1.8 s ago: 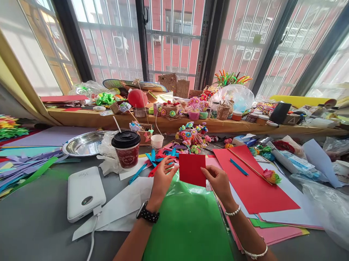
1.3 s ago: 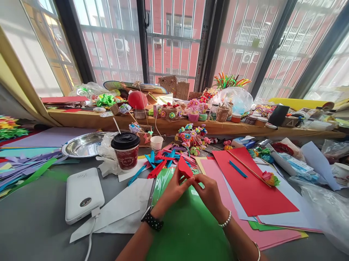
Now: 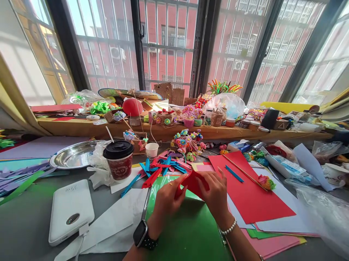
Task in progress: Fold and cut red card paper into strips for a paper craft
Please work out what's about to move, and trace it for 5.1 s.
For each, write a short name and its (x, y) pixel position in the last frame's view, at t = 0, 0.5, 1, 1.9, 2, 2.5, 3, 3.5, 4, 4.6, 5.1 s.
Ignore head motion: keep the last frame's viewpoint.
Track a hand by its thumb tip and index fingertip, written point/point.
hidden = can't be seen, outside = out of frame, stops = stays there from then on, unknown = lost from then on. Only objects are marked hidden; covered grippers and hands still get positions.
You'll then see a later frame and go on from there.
small red card sheet: (192, 183) (193, 182) (189, 174) (182, 180) (182, 179) (180, 179) (181, 178) (180, 178) (180, 178) (177, 179) (177, 215)
left hand: (184, 189)/(186, 175) (186, 198)/(192, 179) (176, 183)/(184, 172) (179, 188)/(183, 184) (179, 188)/(183, 185) (180, 188)/(183, 187) (180, 189)/(183, 187) (180, 189)/(183, 186) (180, 189)/(184, 185) (175, 186)/(181, 183) (174, 196)/(174, 200)
right hand: (200, 178)/(196, 174) (203, 179)/(197, 173) (202, 179)/(196, 174) (188, 190)/(182, 184) (188, 191)/(182, 185) (186, 191)/(181, 184) (185, 191)/(181, 184) (185, 192)/(180, 184) (185, 191)/(180, 185) (190, 188)/(184, 183) (195, 197)/(198, 200)

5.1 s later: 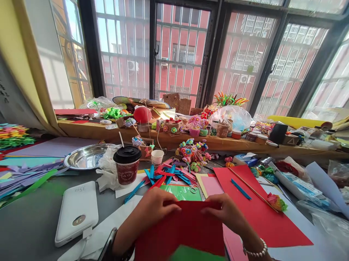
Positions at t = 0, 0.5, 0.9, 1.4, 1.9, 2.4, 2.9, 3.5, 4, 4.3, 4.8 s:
small red card sheet: (181, 228) (188, 227) (186, 226) (187, 224) (188, 227) (187, 226) (185, 232) (182, 235) (185, 241) (183, 237) (183, 234)
left hand: (179, 207)/(178, 210) (182, 204)/(180, 211) (182, 204)/(179, 210) (184, 206)/(178, 212) (183, 209)/(177, 214) (183, 210)/(181, 213) (184, 211)/(182, 215) (184, 207)/(182, 211) (185, 218)/(183, 219) (183, 212)/(183, 214) (185, 212)/(180, 211)
right hand: (201, 210)/(203, 214) (203, 198)/(203, 204) (200, 198)/(200, 204) (201, 197)/(201, 202) (200, 199)/(201, 202) (199, 199)/(200, 202) (192, 202)/(191, 197) (185, 205)/(184, 210) (186, 208)/(186, 215) (185, 207)/(185, 212) (185, 205)/(186, 210)

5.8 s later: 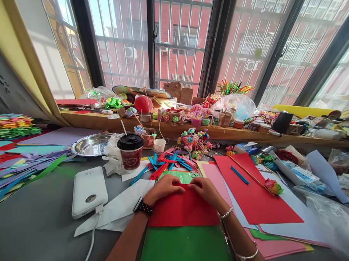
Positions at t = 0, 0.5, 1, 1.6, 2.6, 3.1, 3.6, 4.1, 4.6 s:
small red card sheet: (183, 207) (186, 210) (185, 207) (187, 210) (192, 188) (193, 189) (192, 175) (193, 179) (192, 179)
left hand: (185, 191)/(176, 192) (187, 191)/(177, 194) (187, 190)/(179, 194) (184, 198)/(180, 196) (181, 176)/(178, 178) (180, 174)/(179, 173) (177, 170)/(176, 167) (179, 172)/(178, 172) (177, 172)/(177, 169)
right hand: (189, 185)/(190, 190) (193, 184)/(193, 191) (192, 184)/(193, 191) (194, 185)/(194, 190) (205, 173)/(204, 177) (205, 172)/(205, 179) (212, 170)/(211, 166) (208, 171)/(208, 172) (206, 172)/(205, 173)

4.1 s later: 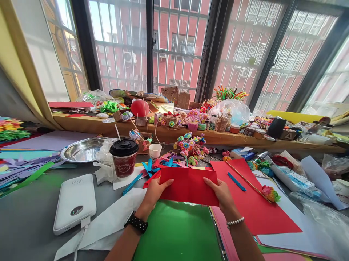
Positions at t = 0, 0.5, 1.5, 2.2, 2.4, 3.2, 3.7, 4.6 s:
right hand: (204, 177)/(204, 178) (202, 178)/(201, 179) (201, 179)/(199, 181) (200, 179)/(201, 180) (200, 179)/(200, 180) stops

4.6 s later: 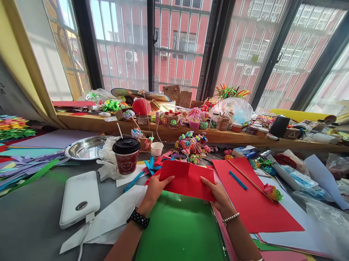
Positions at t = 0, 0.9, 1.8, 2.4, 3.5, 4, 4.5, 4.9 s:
small red card sheet: (187, 180) (187, 179) (184, 190) (192, 182) (192, 187) (190, 180) stops
left hand: (174, 176)/(173, 174) (174, 177)/(174, 173) (174, 179)/(175, 177) (180, 178)/(176, 171) (183, 180)/(188, 179) (185, 182)/(189, 178) (186, 183)/(189, 181) (187, 179)/(187, 179)
right hand: (201, 178)/(200, 179) (201, 178)/(200, 179) (202, 179)/(202, 178) (201, 176)/(196, 176) (198, 181)/(195, 182) (195, 181)/(190, 179) (195, 182)/(188, 179) (195, 179)/(188, 177)

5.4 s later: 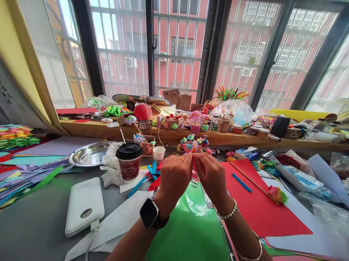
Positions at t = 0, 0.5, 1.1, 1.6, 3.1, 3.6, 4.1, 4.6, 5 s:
small red card sheet: (194, 164) (198, 169) (193, 191) (197, 214) (198, 217) (192, 210) (191, 203) (189, 208) (188, 206)
left hand: (191, 160)/(190, 161) (194, 158)/(193, 162) (188, 175)/(192, 179) (195, 190)/(197, 194) (199, 198)/(180, 191) (193, 196)/(183, 194) (193, 190)/(187, 191) (189, 200)/(183, 197) (188, 199)/(185, 196)
right hand: (196, 159)/(190, 157) (200, 159)/(193, 156) (198, 180)/(193, 181) (201, 194)/(204, 205) (203, 198)/(213, 197) (195, 201)/(201, 199) (194, 193)/(197, 193) (195, 201)/(196, 198) (195, 198)/(196, 197)

